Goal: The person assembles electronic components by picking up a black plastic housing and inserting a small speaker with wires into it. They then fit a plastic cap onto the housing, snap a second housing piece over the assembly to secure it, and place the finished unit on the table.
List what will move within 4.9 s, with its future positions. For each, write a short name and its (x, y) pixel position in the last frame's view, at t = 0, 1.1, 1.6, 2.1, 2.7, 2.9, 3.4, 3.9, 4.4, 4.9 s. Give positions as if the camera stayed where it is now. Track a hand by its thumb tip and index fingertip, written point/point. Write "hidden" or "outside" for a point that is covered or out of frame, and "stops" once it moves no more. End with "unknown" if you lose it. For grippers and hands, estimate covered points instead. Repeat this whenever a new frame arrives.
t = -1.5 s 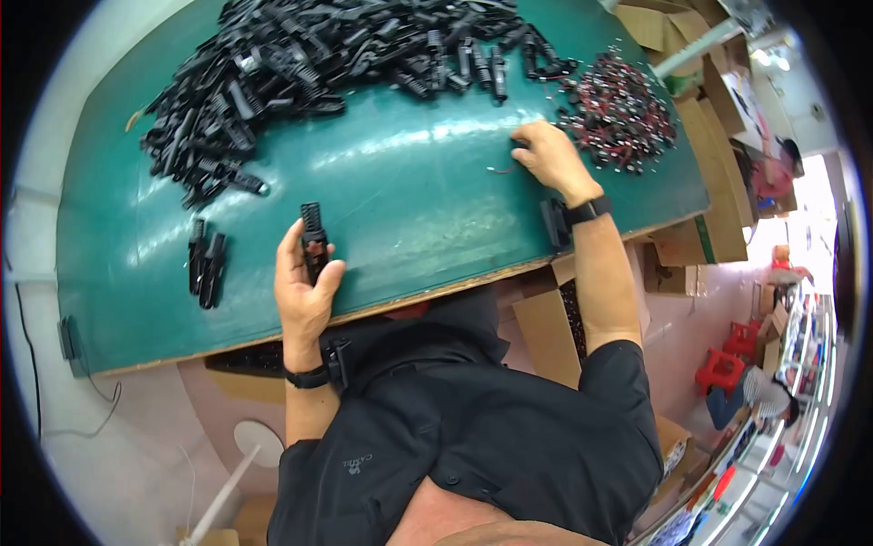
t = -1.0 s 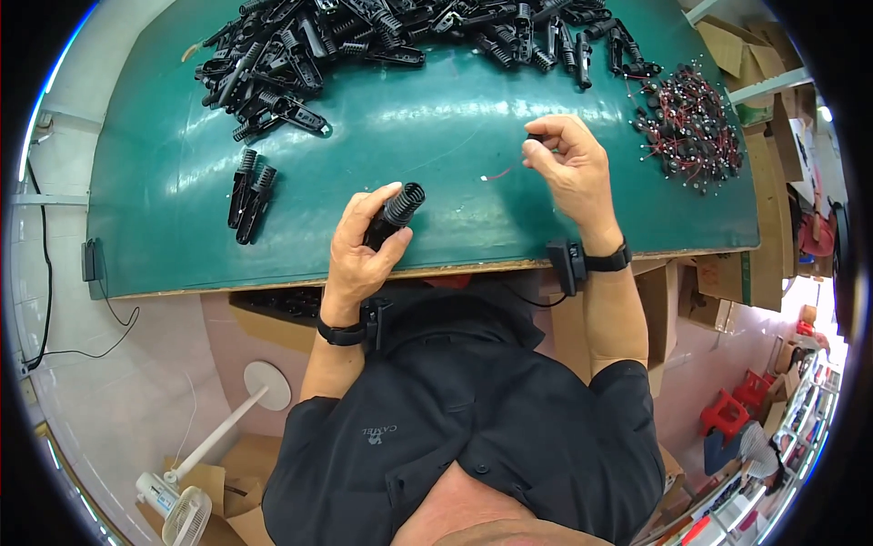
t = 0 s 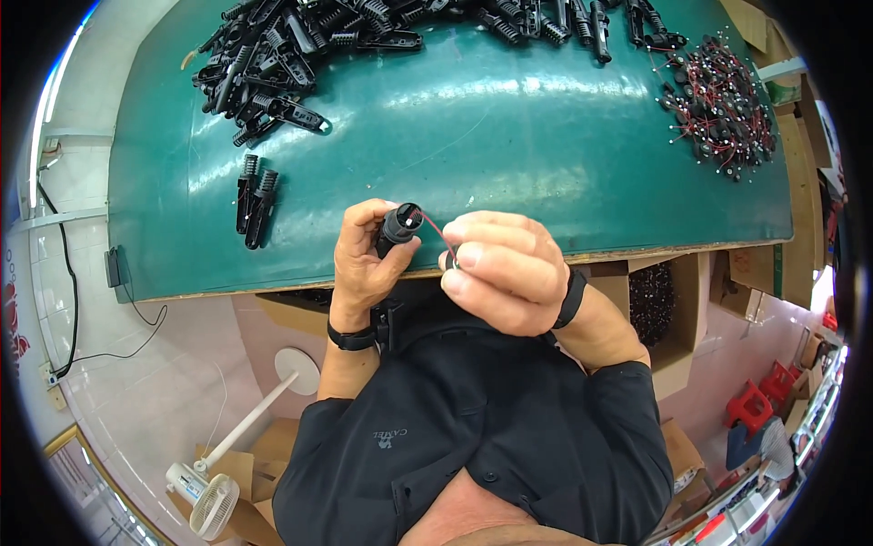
black plastic housing: (397, 227) (403, 233) (417, 227) (417, 233) (407, 230) (410, 236) (421, 243) (406, 232) (406, 231) (333, 219)
small round speaker with wires: (452, 259) (438, 265) (462, 205) (454, 211) (441, 206) (445, 214) (443, 215) (441, 216) (438, 216) (358, 190)
left hand: (418, 244)/(388, 205) (426, 242)/(398, 208) (421, 247)/(410, 205) (418, 254)/(411, 212) (413, 251)/(403, 209) (416, 257)/(407, 216) (423, 264)/(419, 224) (412, 258)/(408, 221) (407, 258)/(407, 224) (343, 248)/(330, 221)
right hand: (449, 257)/(446, 278) (444, 270)/(442, 282) (457, 218)/(465, 191) (454, 229)/(450, 196) (435, 248)/(439, 189) (433, 257)/(443, 186) (412, 276)/(439, 162) (392, 280)/(434, 152) (398, 292)/(437, 162) (410, 266)/(435, 168)

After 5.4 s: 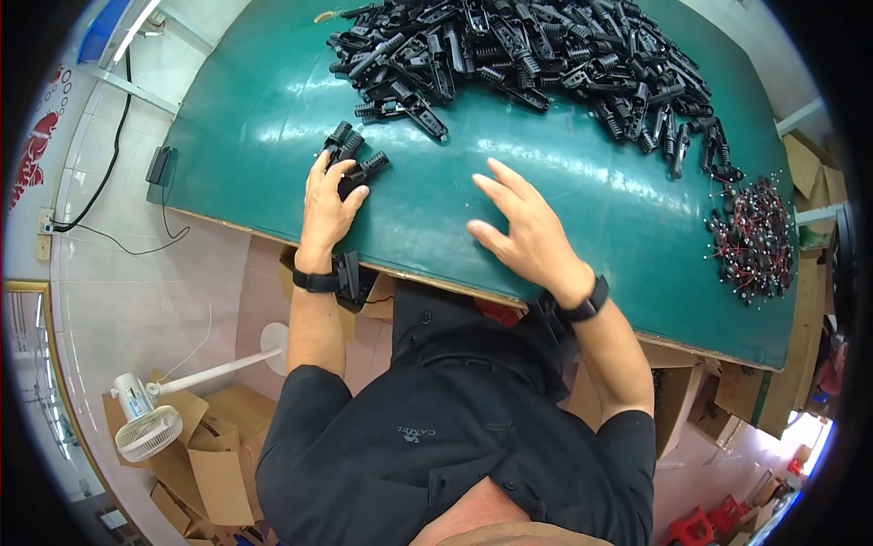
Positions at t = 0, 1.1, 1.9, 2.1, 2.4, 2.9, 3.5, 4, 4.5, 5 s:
black plastic housing: (423, 116) (448, 199) (454, 203) (453, 204) (465, 209) (473, 224) (477, 235) (479, 242) (483, 242) (492, 245)
small round speaker with wires: hidden hidden (697, 222) (694, 226) (686, 213) (625, 207) (606, 244) (590, 259) (582, 246) (572, 233)
left hand: (364, 193)/(350, 164) (509, 212)/(489, 179) (511, 217)/(490, 183) (510, 220)/(489, 186) (507, 226)/(490, 187) (506, 240)/(494, 198) (515, 250)/(513, 208) (526, 257)/(530, 216) (524, 257)/(528, 217) (523, 259)/(520, 219)
right hand: (475, 228)/(483, 175) (654, 214)/(661, 199) (695, 226)/(699, 221) (690, 226)/(693, 219) (681, 216)/(679, 202) (620, 217)/(623, 193) (599, 257)/(614, 229) (579, 267)/(594, 249) (571, 256)/(588, 236) (564, 243)/(573, 226)

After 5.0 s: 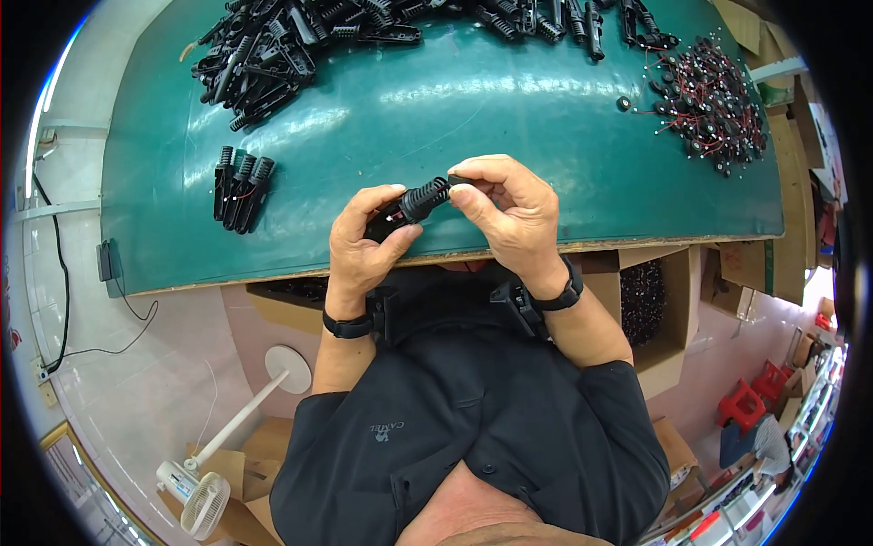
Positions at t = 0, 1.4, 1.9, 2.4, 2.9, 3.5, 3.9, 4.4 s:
small round speaker with wires: (460, 182) (462, 195) (458, 188) (455, 182) (446, 180) (450, 185) (452, 188) (358, 182)
left hand: (420, 230)/(395, 186) (424, 235)/(416, 200) (424, 228)/(413, 196) (423, 226)/(409, 191) (418, 226)/(403, 191) (417, 230)/(410, 198) stops
right hand: (453, 197)/(457, 172) (460, 204)/(458, 186) (458, 202)/(454, 172) (460, 196)/(461, 165) (439, 220)/(454, 164) (408, 256)/(437, 138) (413, 248)/(452, 129) (405, 257)/(443, 130)

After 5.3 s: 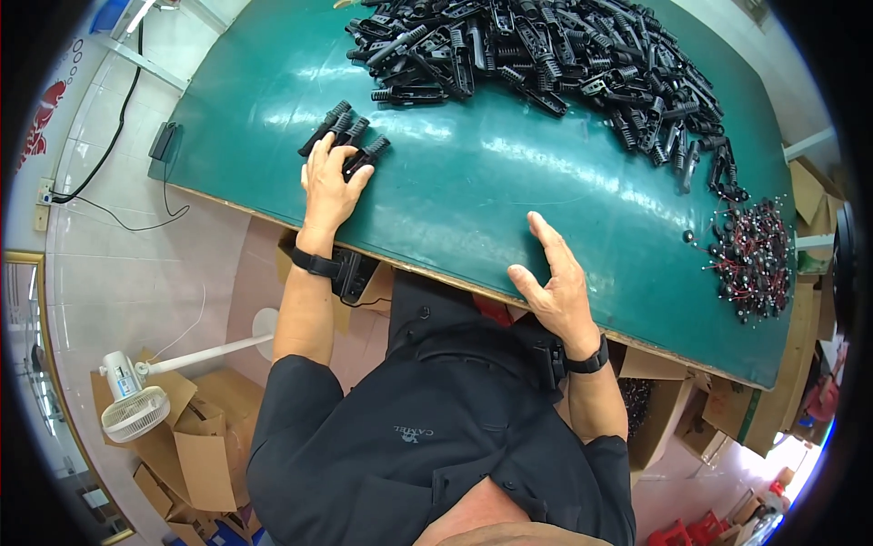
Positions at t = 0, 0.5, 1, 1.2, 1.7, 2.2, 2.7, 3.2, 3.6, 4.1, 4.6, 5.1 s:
black plastic housing: (349, 136) (349, 136) (329, 143) (321, 144) (343, 141) (336, 141) stops
black plastic housing: (363, 160) (341, 161) (334, 158) (338, 160) (360, 161) (352, 151) (349, 155) (365, 156) (367, 158) stops
black plastic housing: (408, 94) (408, 94) (408, 115) (425, 129) (447, 135) stops
black plastic housing: (337, 131) (337, 131) (317, 144) (306, 143) (324, 136) (327, 145) stops
black plastic housing: (322, 128) (322, 128) (306, 129) (298, 133) stops
left hand: (369, 174)/(353, 152) (323, 171)/(290, 134) (313, 175)/(294, 151) (325, 179)/(299, 151) (349, 181)/(331, 161) (349, 180)/(338, 168) (355, 183)/(345, 175) (376, 194)/(368, 189) (377, 195)/(370, 192) (374, 198)/(368, 196) stops
right hand: (515, 267)/(538, 214) (429, 169)/(425, 122) (402, 124)/(403, 109) (417, 139)/(419, 127) (395, 173)/(399, 150) (363, 154)/(381, 135) (349, 168)/(355, 148) (359, 159)/(371, 126) (362, 160)/(368, 119) (361, 162)/(367, 127) stops

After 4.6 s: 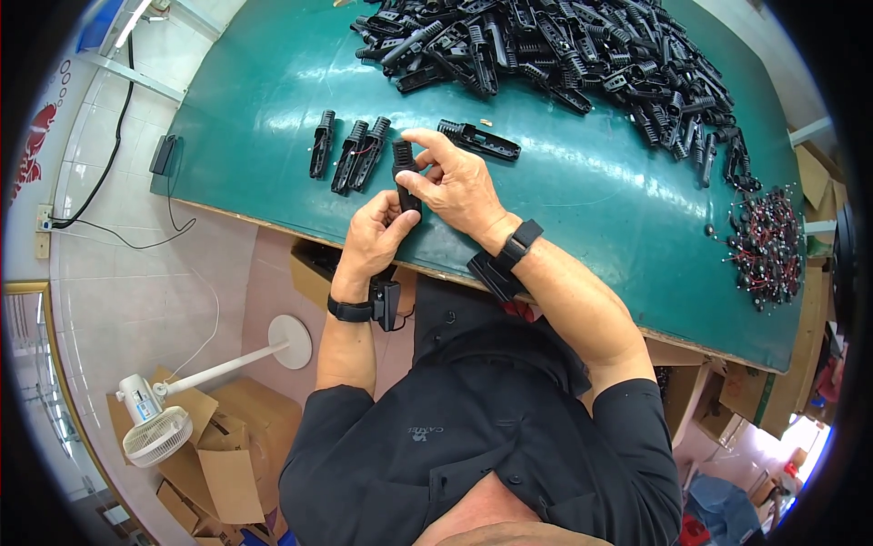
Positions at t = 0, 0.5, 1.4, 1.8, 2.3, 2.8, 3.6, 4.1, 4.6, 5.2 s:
black plastic housing: (370, 153) (370, 153) (370, 153) (370, 153) (370, 153) (370, 153) (380, 149) (396, 155) (385, 156) (393, 169)
black plastic housing: (406, 176) (407, 175) (407, 173) (405, 173) (407, 176) (407, 180) (436, 195) (442, 191) stops
left hand: (418, 213)/(410, 210) (416, 213)/(409, 210) (414, 211)/(409, 209) (413, 212)/(407, 210) (413, 212)/(408, 208) (412, 217)/(405, 214) (370, 179)/(357, 160) (374, 182)/(370, 168) (372, 184)/(366, 178) (374, 192)/(370, 181)
right hand: (403, 178)/(408, 139) (404, 178)/(408, 139) (404, 177)/(412, 136) (402, 179)/(411, 135) (403, 183)/(408, 134) (398, 187)/(401, 125) (429, 182)/(445, 144) stops

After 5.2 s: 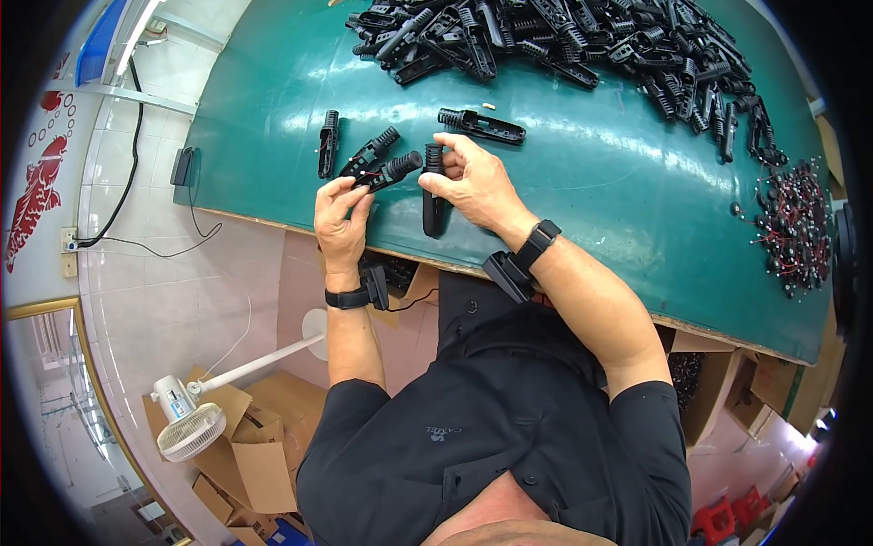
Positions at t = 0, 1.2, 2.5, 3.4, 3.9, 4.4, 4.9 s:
black plastic housing: (386, 173) (384, 163) (434, 224) (442, 227) (446, 229) stops
black plastic housing: (434, 190) (433, 193) (503, 216) (511, 224) (510, 226) stops
black plastic housing: (368, 153) (369, 150) (386, 176) stops
left hand: (371, 197)/(364, 188) (360, 180)/(353, 172) (406, 230)/(410, 215) unknown
right hand: (423, 182)/(435, 140) (423, 185)/(435, 143) (513, 223)/(490, 199) (519, 232)/(500, 211) (517, 236)/(498, 212) stops

